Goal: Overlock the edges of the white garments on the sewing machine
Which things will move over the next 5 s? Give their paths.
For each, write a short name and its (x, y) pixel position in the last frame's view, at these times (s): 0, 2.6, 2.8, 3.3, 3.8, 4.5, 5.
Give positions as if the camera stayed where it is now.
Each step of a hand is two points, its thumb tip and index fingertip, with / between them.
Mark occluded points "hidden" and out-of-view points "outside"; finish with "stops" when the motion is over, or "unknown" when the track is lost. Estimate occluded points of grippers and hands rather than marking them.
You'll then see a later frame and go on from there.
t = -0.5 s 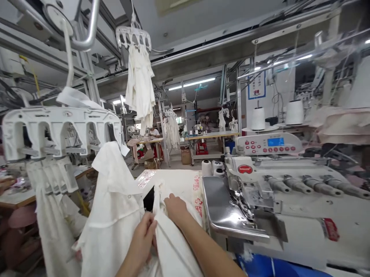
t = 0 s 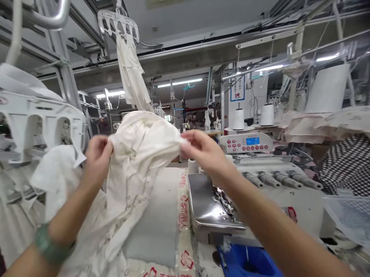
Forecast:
white garment with printed inside: (132, 173) outside outside outside outside outside outside
left hand: (109, 144)/(110, 144) (116, 257)/(127, 244) (121, 247)/(126, 237) (116, 239)/(118, 228) (128, 244)/(132, 232) (138, 258)/(138, 261) (138, 261)/(137, 265)
right hand: (182, 145)/(178, 140) (224, 258)/(213, 248) (222, 257)/(212, 249) (221, 263)/(215, 257) outside outside outside

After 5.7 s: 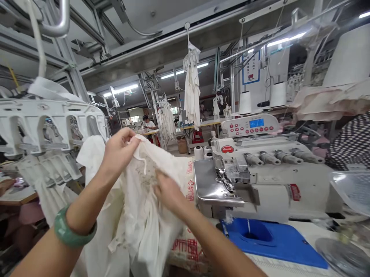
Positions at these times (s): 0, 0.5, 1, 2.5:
white garment with printed inside: (149, 204) (162, 227) (172, 227) (167, 217)
left hand: (138, 143)/(136, 147) (178, 256)/(180, 269) (173, 241)/(187, 232) (138, 187)/(146, 180)
right hand: (158, 187)/(152, 176) (202, 239)/(196, 246) (196, 256)/(194, 263) (193, 216)/(185, 209)

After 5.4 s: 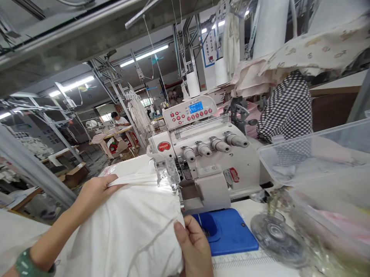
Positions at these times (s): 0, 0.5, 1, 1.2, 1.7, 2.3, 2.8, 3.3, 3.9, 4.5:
white garment with printed inside: (133, 227) (138, 218) (136, 237) (137, 235) (147, 224) (129, 221) (139, 224) (138, 225) (125, 216) (138, 220)
left hand: (123, 183)/(117, 187) (126, 187)/(120, 176) (103, 219)/(109, 220) (106, 207)/(109, 210) (127, 224)/(120, 208) (105, 177)/(103, 180) (110, 215)/(111, 215) (111, 212)/(107, 212) (100, 175)/(102, 172) (111, 205)/(112, 208)
right hand: (178, 221)/(178, 233) (177, 213)/(174, 221) (173, 219)/(174, 226) (174, 222)/(173, 226) (178, 212)/(173, 220) (177, 215)/(173, 224) (176, 219)/(174, 228) (181, 213)/(177, 223) (177, 217)/(176, 227) (170, 221)/(173, 228)

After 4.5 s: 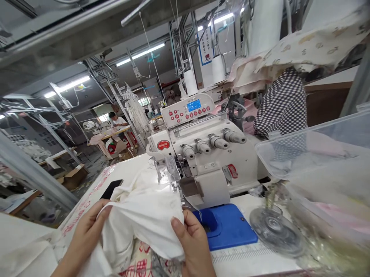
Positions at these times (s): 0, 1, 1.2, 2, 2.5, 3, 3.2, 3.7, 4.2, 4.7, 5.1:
white garment with printed inside: (139, 217) (138, 219) (141, 216) (140, 222) (145, 219) (148, 225) (142, 230) (143, 212) (141, 224) (140, 220) (138, 225)
left hand: (111, 204)/(113, 207) (118, 173)/(119, 177) (125, 182)/(123, 173) (119, 177)/(119, 178) (129, 217)/(129, 211) unknown
right hand: (171, 217)/(175, 224) (179, 215)/(177, 225) (178, 211)/(178, 218) (179, 209)/(179, 220) (178, 219)/(178, 219) (176, 223)/(175, 226) (177, 223)/(173, 226) (177, 211)/(175, 221) (174, 216)/(174, 221) (178, 212)/(179, 220) (177, 212)/(181, 218)

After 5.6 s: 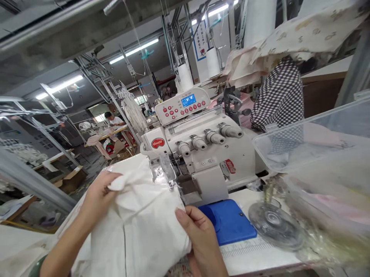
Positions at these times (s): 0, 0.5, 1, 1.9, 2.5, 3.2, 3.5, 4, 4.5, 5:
white garment with printed inside: (136, 222) (137, 228) (139, 216) (141, 224) (145, 227) (146, 221) (133, 223) (146, 224) (137, 215) (146, 222)
left hand: (124, 189)/(125, 186) (103, 202)/(103, 203) (117, 191)/(116, 188) (114, 206)/(114, 212) (127, 216)/(131, 212) (131, 223)/(130, 212) (117, 184)/(118, 185) (121, 218)/(125, 211) (120, 173)/(124, 170) (118, 215)/(124, 211)
right hand: (176, 209)/(179, 221) (176, 214)/(175, 224) (175, 214)/(176, 220) (177, 208)/(177, 227) (173, 214)/(169, 223) (176, 215)/(175, 228) (175, 208)/(177, 225) (173, 221)/(171, 228) (174, 208)/(172, 219) (172, 221)/(172, 225)

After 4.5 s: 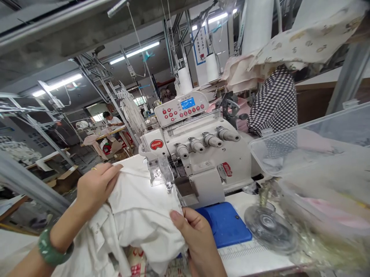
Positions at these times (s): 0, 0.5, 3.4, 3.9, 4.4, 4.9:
white garment with printed inside: (133, 217) (142, 224) (104, 254) outside outside outside
left hand: (118, 174)/(121, 170) (114, 216)/(120, 213) unknown
right hand: (171, 210)/(169, 222) (169, 224)/(168, 228) (147, 240)/(146, 241) (151, 245)/(152, 245) (151, 242)/(153, 240) (145, 259)/(143, 241)

